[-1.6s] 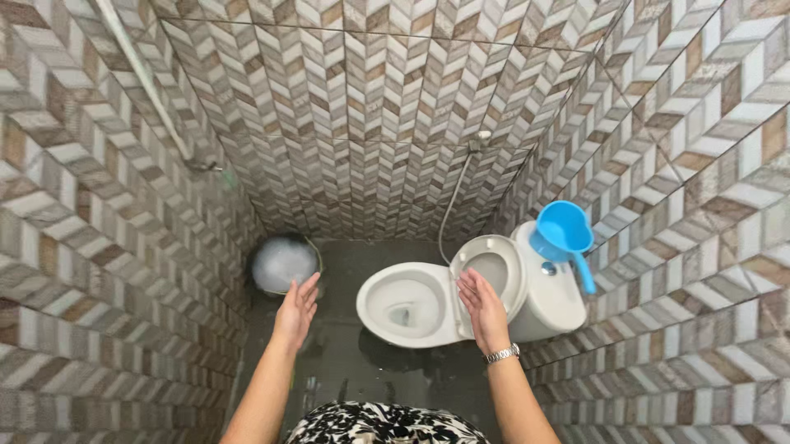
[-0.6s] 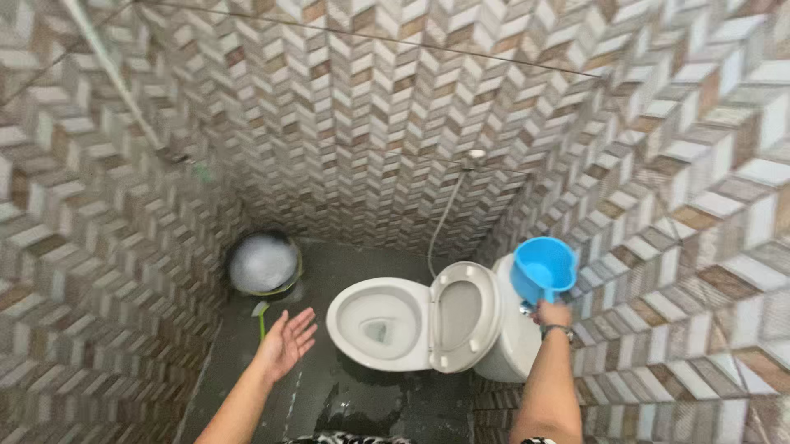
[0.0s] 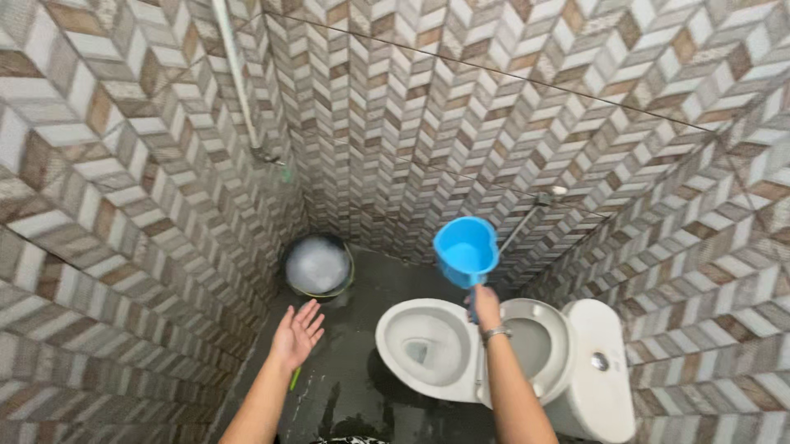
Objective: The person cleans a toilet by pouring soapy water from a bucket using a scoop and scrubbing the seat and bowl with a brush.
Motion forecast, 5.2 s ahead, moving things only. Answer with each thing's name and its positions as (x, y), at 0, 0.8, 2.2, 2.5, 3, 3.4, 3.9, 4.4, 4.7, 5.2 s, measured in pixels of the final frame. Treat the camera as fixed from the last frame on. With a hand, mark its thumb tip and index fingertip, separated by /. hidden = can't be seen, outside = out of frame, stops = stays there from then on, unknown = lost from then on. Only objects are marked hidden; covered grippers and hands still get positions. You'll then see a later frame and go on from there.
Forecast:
blue plastic water scoop: (467, 253) (345, 242) (335, 274) (340, 294) (348, 317) (366, 316) (366, 298) (398, 284) (427, 290) (434, 348)
left hand: (291, 306)/(316, 300) (271, 274)/(294, 273) (312, 293)/(326, 292) (317, 295)/(330, 296) (315, 292)/(327, 297) (308, 296)/(320, 300) (303, 292)/(315, 298) (303, 285)/(317, 289) (315, 276)/(327, 282) (330, 280)/(341, 288)
right hand: (475, 275)/(467, 294) (350, 268)/(360, 265) (347, 285)/(345, 297) (350, 307)/(350, 320) (354, 325)/(350, 333) (365, 320)/(362, 325) (365, 307)/(363, 312) (409, 287)/(405, 292) (433, 294)/(428, 298) (451, 382)/(440, 379)

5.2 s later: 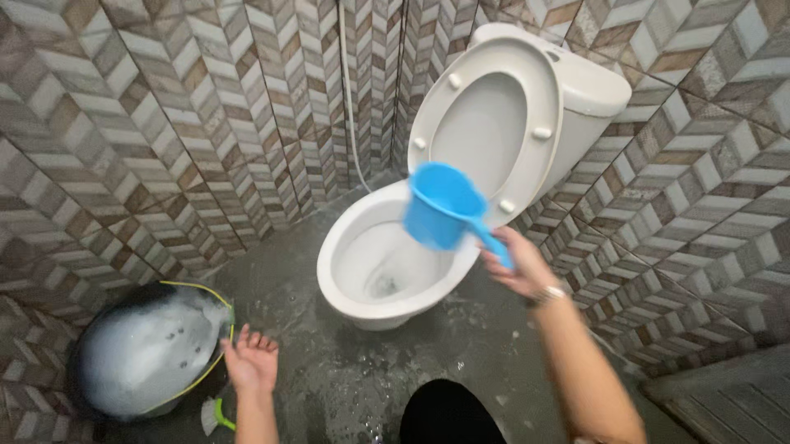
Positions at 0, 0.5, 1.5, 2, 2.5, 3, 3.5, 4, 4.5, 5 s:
blue plastic water scoop: (446, 208) (524, 245) (392, 208) (209, 276) (180, 324) (153, 302) (295, 292) (284, 325) (282, 300) (270, 282)
left hand: (221, 338)/(248, 328) (257, 311)/(279, 301) (215, 337)/(241, 322) (160, 430)/(184, 399) outside/(155, 429) outside/(159, 417) (160, 425)/(177, 395) (163, 424)/(179, 394) (170, 429)/(189, 400) (157, 369)/(202, 350)
right hand: (495, 230)/(481, 244) (524, 274)/(534, 280) (444, 256)/(440, 263) (252, 294)/(259, 300) (189, 341)/(197, 338) (206, 318)/(223, 328) (311, 303)/(320, 301) (305, 332)/(312, 334) (308, 335)/(317, 339) (333, 334)/(340, 341)

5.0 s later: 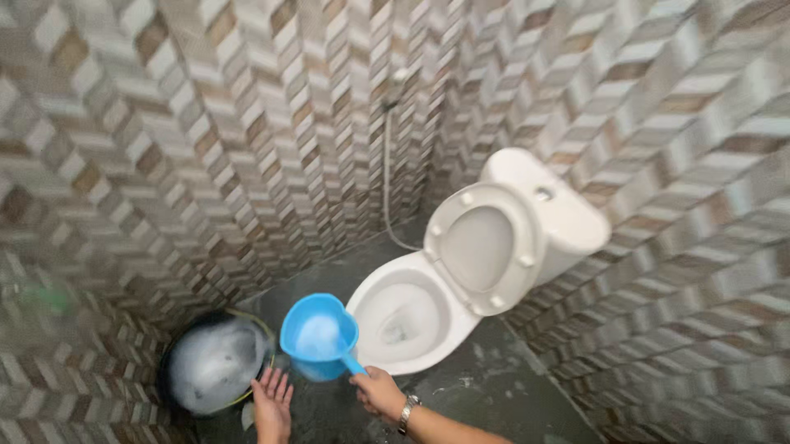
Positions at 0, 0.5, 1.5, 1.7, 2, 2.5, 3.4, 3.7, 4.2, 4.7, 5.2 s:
blue plastic water scoop: (321, 337) (472, 314) (593, 258) (610, 269) (594, 222) (611, 206) (573, 203) (576, 200) (602, 183) stops
left hand: (249, 379)/(270, 367) (280, 325)/(309, 318) (281, 326)/(313, 319) (275, 331)/(309, 321) (272, 343)/(306, 329) (269, 353)/(302, 336) (220, 364)/(258, 340) (207, 374)/(243, 347) (184, 396)/(226, 365) outside/(202, 412) (235, 405)/(261, 394)
right hand: (354, 380)/(357, 384) (506, 349)/(495, 366) (599, 263)/(607, 284) (593, 273)/(600, 290) (555, 245)/(558, 248) (620, 236)/(615, 254) (578, 244)/(590, 248) (581, 235)/(628, 234) (474, 247)/(492, 225) (285, 397)/(293, 398) (287, 418)/(296, 413)

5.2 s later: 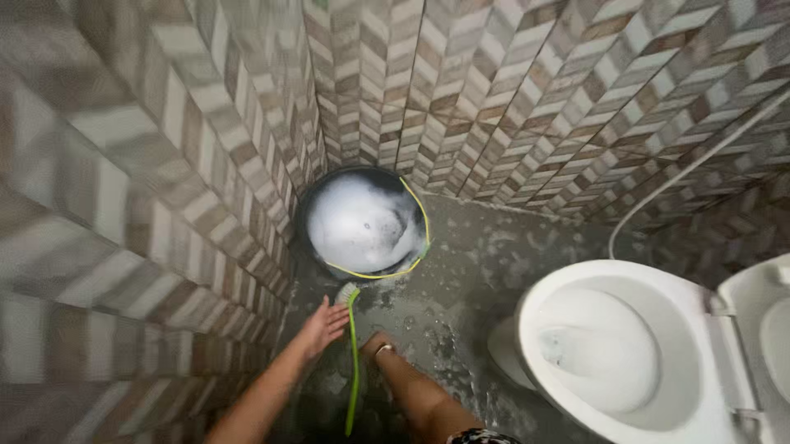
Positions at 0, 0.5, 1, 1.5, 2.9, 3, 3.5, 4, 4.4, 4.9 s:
green long-handled toilet brush: (354, 358) (361, 345) (366, 348) outside (772, 232) (746, 230) (711, 225) (665, 232) (714, 223) (685, 234)
left hand: (325, 293)/(348, 301) (344, 302)/(363, 311) (341, 322)/(358, 338) (402, 369)/(423, 412) (484, 193)/(491, 232) (489, 192)/(495, 232) (498, 203)/(507, 241) (496, 200)/(503, 237) (488, 193)/(498, 230) (490, 169)/(506, 206)
right hand: (355, 345)/(363, 346) (353, 361)/(364, 360) (365, 375)/(376, 378) outside/(470, 441) (707, 257)/(697, 268) (688, 263)/(682, 272) (662, 265)/(659, 271) (620, 283)/(616, 286) (648, 269)/(640, 270) (651, 287)/(641, 295)

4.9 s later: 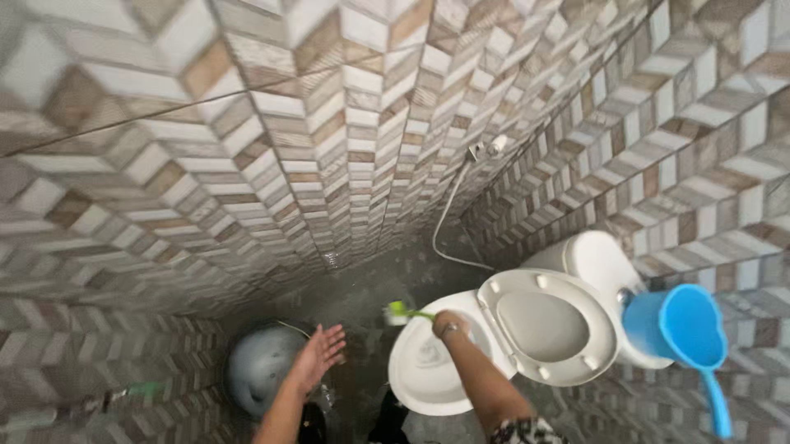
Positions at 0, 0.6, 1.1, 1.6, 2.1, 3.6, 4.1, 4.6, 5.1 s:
green long-handled toilet brush: (420, 314) (406, 286) (421, 301) (460, 292) (493, 281) (427, 373) (427, 362) (441, 397) (446, 418)
left hand: (318, 325)/(342, 326) (330, 294)/(344, 295) (428, 316)/(428, 318) (459, 302)/(463, 298) (478, 286)/(482, 294) (415, 349)/(403, 349) (415, 342)/(403, 342) (430, 376)/(417, 376) (435, 398)/(423, 397)
right hand: (435, 323)/(436, 325) (401, 307)/(401, 315) (408, 317)/(399, 314) (523, 335)/(502, 312) (562, 377)/(551, 346) outside outside outside outside

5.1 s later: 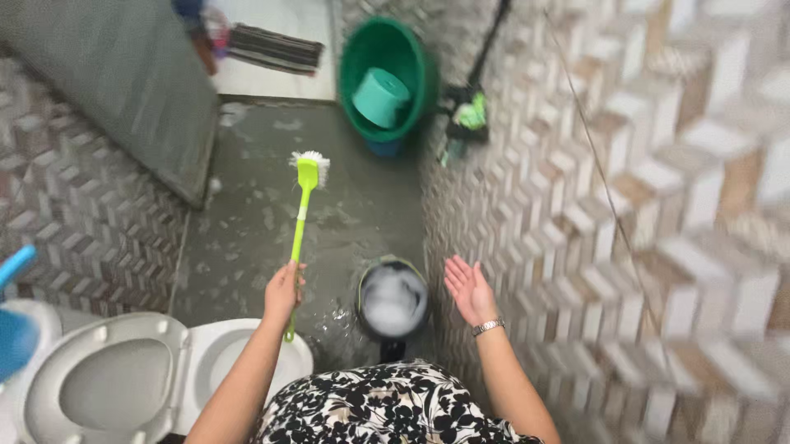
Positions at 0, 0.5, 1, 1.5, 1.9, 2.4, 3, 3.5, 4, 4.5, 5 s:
green long-handled toilet brush: (298, 243) (270, 201) (238, 204) (249, 216) (290, 283) (317, 321) (294, 299) (278, 280) (300, 263) (313, 280) (315, 277)
left hand: (290, 264)/(303, 268) (272, 222)/(288, 223) (242, 223)/(259, 222) (253, 236)/(269, 235) (294, 290)/(317, 293) (316, 325)/(324, 316) (312, 322)/(316, 312) (302, 335)/(300, 322) (288, 343)/(284, 331) stops
right hand: (478, 263)/(454, 257) (477, 177)/(453, 178) (454, 142)/(433, 147) (347, 181)/(341, 187) (332, 278)/(340, 274) (349, 247)/(343, 251) (298, 294)/(303, 286) (295, 290)/(290, 288) (313, 274)/(311, 274) (326, 287)/(323, 287) (325, 287)/(323, 287)

